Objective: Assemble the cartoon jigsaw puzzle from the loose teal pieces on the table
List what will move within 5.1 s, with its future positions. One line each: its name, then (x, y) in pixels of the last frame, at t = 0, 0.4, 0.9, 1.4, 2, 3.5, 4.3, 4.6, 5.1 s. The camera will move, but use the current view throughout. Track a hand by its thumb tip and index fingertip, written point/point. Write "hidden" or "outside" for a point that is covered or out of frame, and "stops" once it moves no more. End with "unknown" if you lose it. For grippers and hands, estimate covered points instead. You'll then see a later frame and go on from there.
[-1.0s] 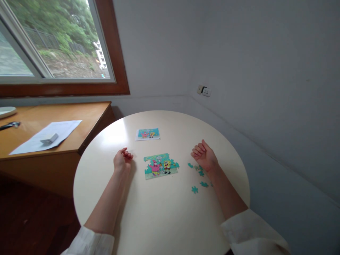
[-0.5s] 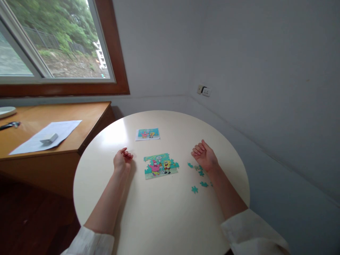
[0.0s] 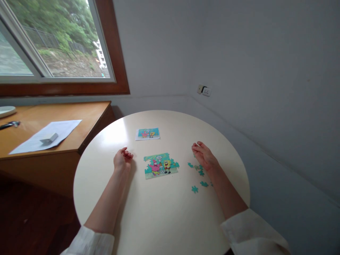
right hand: (193, 147)/(199, 144) (194, 147)/(200, 144) (194, 147)/(202, 146) (197, 143)/(202, 142) (198, 145)/(200, 143) (195, 145)/(199, 140) (195, 147)/(201, 142) (196, 147)/(201, 143) (200, 144)/(205, 142)

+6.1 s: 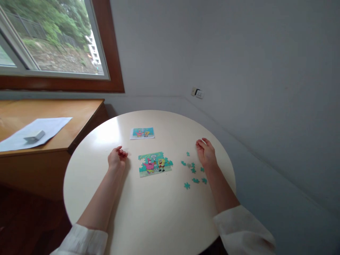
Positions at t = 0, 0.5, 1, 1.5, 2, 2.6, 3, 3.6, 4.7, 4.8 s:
teal jigsaw piece: (193, 165) (193, 165) (193, 165) (194, 164) (194, 165) (178, 149) (149, 148) (148, 151) (142, 160) (143, 160)
left hand: (121, 148)/(120, 147) (122, 149)/(120, 147) (122, 149)/(120, 147) (122, 149)/(120, 147) (122, 149)/(120, 147) (123, 147)/(123, 146) (141, 148)/(141, 149) (149, 152)/(147, 154) (145, 160)/(140, 163) (144, 160)/(140, 163)
right hand: (198, 140)/(203, 139) (205, 162)/(206, 159) (199, 163)/(196, 162) (194, 166)/(193, 164) (193, 167)/(194, 165) (177, 152)/(178, 150) (150, 147)/(153, 149) (148, 151)/(152, 154) (150, 153)/(151, 155) (150, 153)/(151, 155)

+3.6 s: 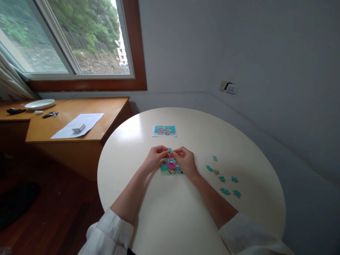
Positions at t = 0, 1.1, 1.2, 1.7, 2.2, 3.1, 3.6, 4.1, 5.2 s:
teal jigsaw piece: (170, 150) (164, 158) (164, 158) (164, 159) (164, 159) (164, 160) (164, 159) (164, 159) hidden
left hand: (171, 151)/(169, 153) (166, 159)/(162, 161) (166, 159)/(162, 161) (163, 160)/(162, 161) (163, 160)/(162, 161) (164, 160)/(162, 161) (164, 159)/(162, 160) (165, 157)/(161, 158) (165, 159)/(172, 161)

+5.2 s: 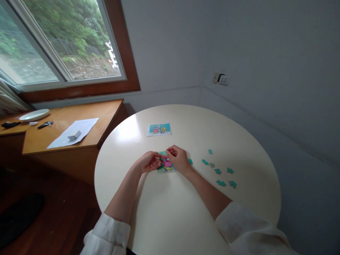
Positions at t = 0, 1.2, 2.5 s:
left hand: (160, 157)/(167, 159) (148, 148)/(144, 146) (148, 147)/(143, 147)
right hand: (166, 151)/(166, 153) (158, 163)/(161, 150) unknown

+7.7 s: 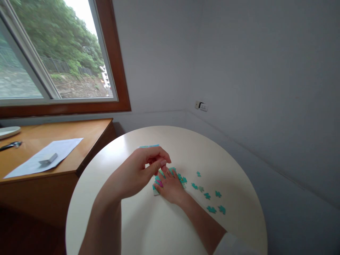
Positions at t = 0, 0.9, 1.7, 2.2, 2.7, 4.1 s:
left hand: (167, 160)/(169, 168) (163, 161)/(165, 168) (161, 158)/(160, 170) (160, 156)/(159, 168) (160, 155)/(163, 159) (145, 147)/(143, 149)

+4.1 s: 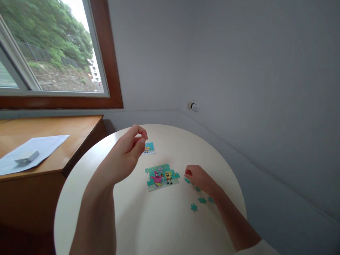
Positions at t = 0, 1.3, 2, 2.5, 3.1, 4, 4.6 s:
pale green jigsaw piece: hidden (191, 184) (179, 176) (180, 176) (178, 179) stops
left hand: (146, 141)/(144, 143) (134, 138)/(135, 139) (133, 139)/(136, 139) (138, 143)/(141, 144) (157, 161)/(157, 160) (160, 183)/(155, 175) (159, 182)/(155, 178)
right hand: (186, 174)/(185, 176) (195, 185)/(193, 182) (182, 174)/(184, 175) (184, 173)/(182, 171) (182, 175)/(180, 175) (179, 178)/(179, 179) (180, 180)/(182, 177)

